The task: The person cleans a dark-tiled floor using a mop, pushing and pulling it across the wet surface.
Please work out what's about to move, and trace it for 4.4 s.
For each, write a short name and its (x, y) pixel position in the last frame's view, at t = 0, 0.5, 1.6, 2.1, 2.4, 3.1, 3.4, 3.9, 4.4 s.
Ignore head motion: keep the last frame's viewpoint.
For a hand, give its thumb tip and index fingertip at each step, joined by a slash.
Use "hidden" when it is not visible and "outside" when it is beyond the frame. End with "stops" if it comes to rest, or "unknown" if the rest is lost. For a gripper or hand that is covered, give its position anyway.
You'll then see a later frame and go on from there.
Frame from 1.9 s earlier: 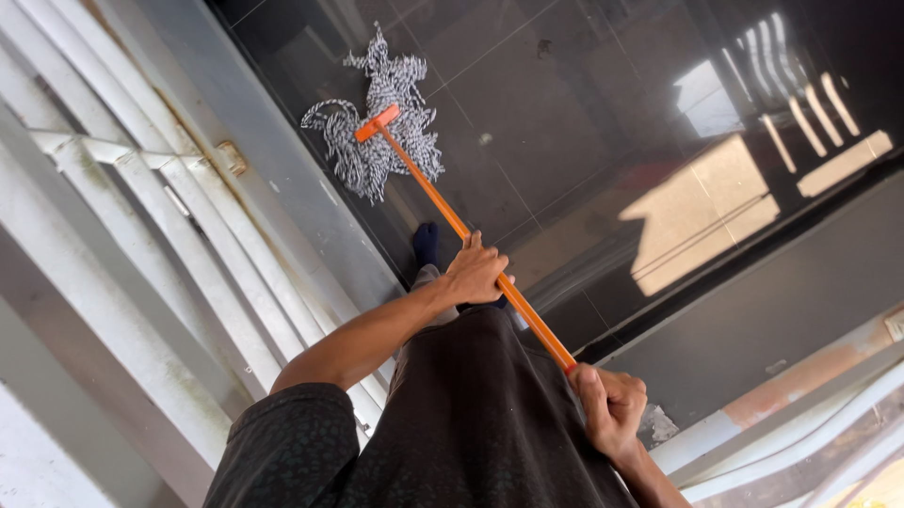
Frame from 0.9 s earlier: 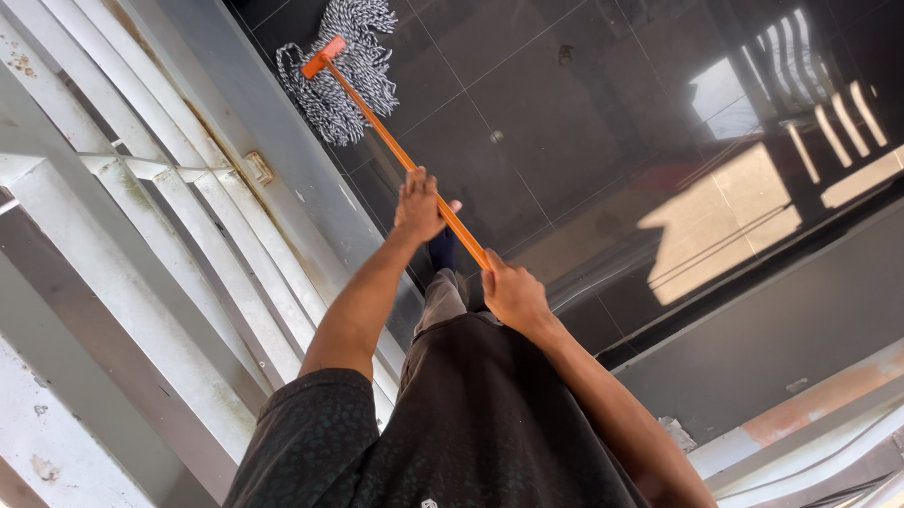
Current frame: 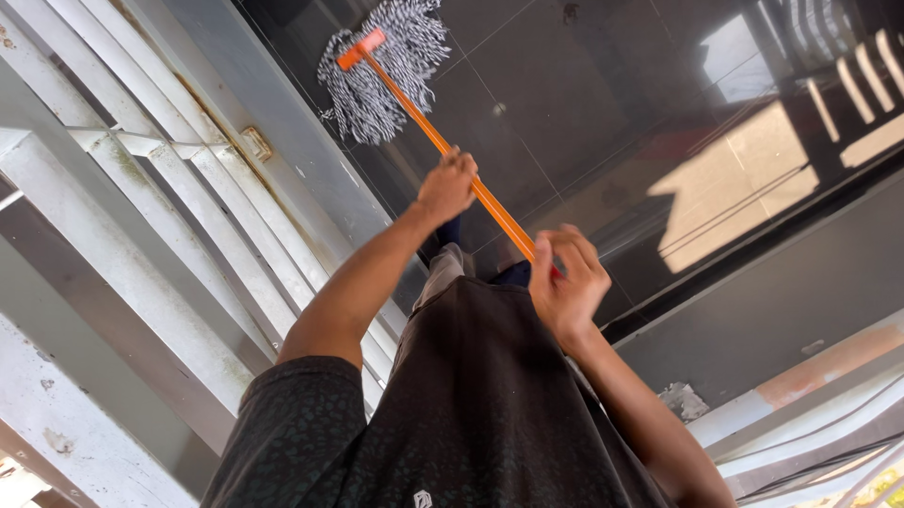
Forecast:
string mop with orange handle: (431, 134) (416, 112) (476, 117) (418, 86) (482, 131) (497, 159) (449, 151) (575, 156) (482, 163)
left hand: (472, 190)/(465, 163) (485, 173)/(463, 169) (533, 173)/(515, 172) (448, 149)/(437, 130) (523, 185)/(503, 179) (538, 199)/(514, 203) (490, 184)/(478, 189) (605, 211)/(586, 216) (526, 198)/(511, 201)
right hand: (542, 240)/(541, 253) (597, 243)/(558, 274) (635, 247)/(610, 266) (524, 221)/(507, 240) (621, 315)/(589, 329) (723, 328)/(686, 344) (665, 278)/(631, 296) (771, 394)/(722, 408) (718, 309)/(682, 327)

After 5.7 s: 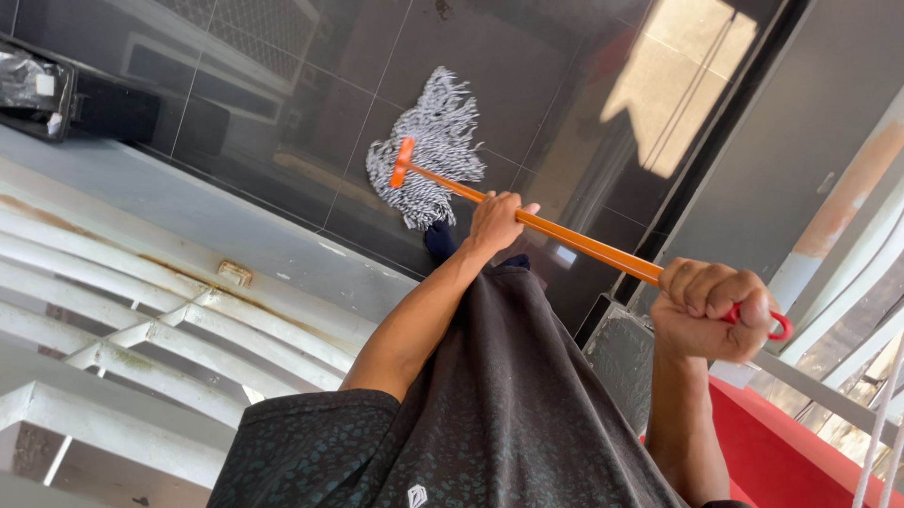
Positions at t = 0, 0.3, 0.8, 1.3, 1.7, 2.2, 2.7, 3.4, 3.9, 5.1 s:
string mop with orange handle: (469, 193) (400, 216) (414, 188) (508, 155) (452, 182) (443, 175) (513, 118) (424, 211) (481, 165) (446, 178)
left hand: (536, 204)/(515, 214) (468, 213)/(450, 222) (476, 186)/(465, 192) (565, 194)/(544, 196) (514, 193)/(496, 195) (494, 170)/(490, 179) (564, 154)/(544, 160) (491, 196)/(478, 210) (544, 172)/(529, 187) (508, 173)/(498, 186)
right hand: (756, 292)/(721, 317) (647, 248)/(620, 273) (644, 222)/(621, 256) (727, 302)/(710, 326) (692, 226)/(677, 254) (677, 188)/(662, 222) (701, 252)/(676, 279) (652, 172)/(650, 206) (691, 250)/(685, 277) (646, 196)/(644, 227)

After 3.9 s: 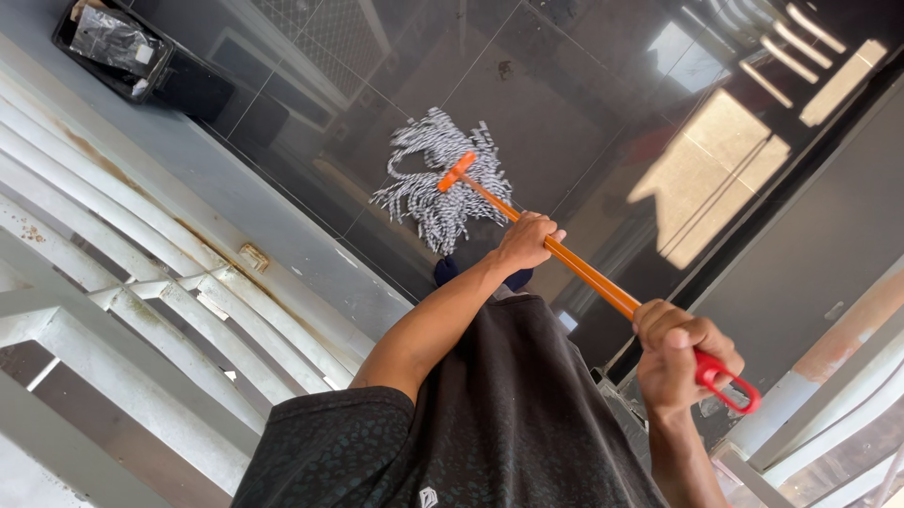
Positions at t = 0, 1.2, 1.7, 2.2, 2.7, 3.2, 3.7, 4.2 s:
string mop with orange handle: (507, 212) (473, 216) (506, 175) (458, 237) (473, 205) (565, 180) (458, 202) (478, 159)
left hand: (563, 232)/(547, 243) (529, 225)/(518, 235) (547, 213)/(530, 208) (514, 246)/(494, 244) (525, 225)/(510, 216) (604, 226)/(588, 221) (515, 221)/(498, 217) (538, 186)/(528, 185)
right hand: (678, 328)/(668, 353) (649, 273)/(642, 302) (630, 288)/(616, 310) (631, 247)/(631, 273) (675, 262)/(645, 286) (707, 316)/(678, 336) (645, 232)/(635, 258) (673, 217)/(666, 240)

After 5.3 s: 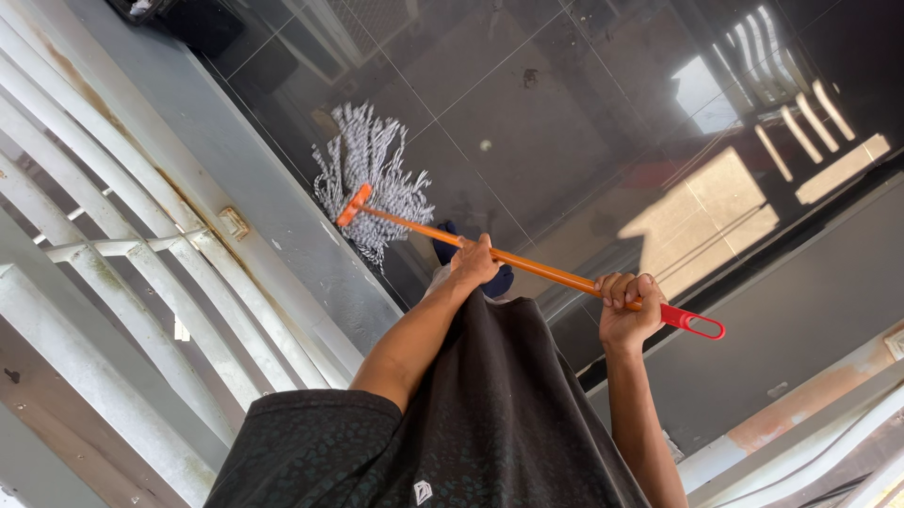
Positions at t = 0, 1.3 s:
string mop with orange handle: (442, 237) (485, 169)
left hand: (506, 260)/(487, 245) (541, 212)/(524, 197)
right hand: (644, 280)/(633, 302) (670, 280)/(643, 302)

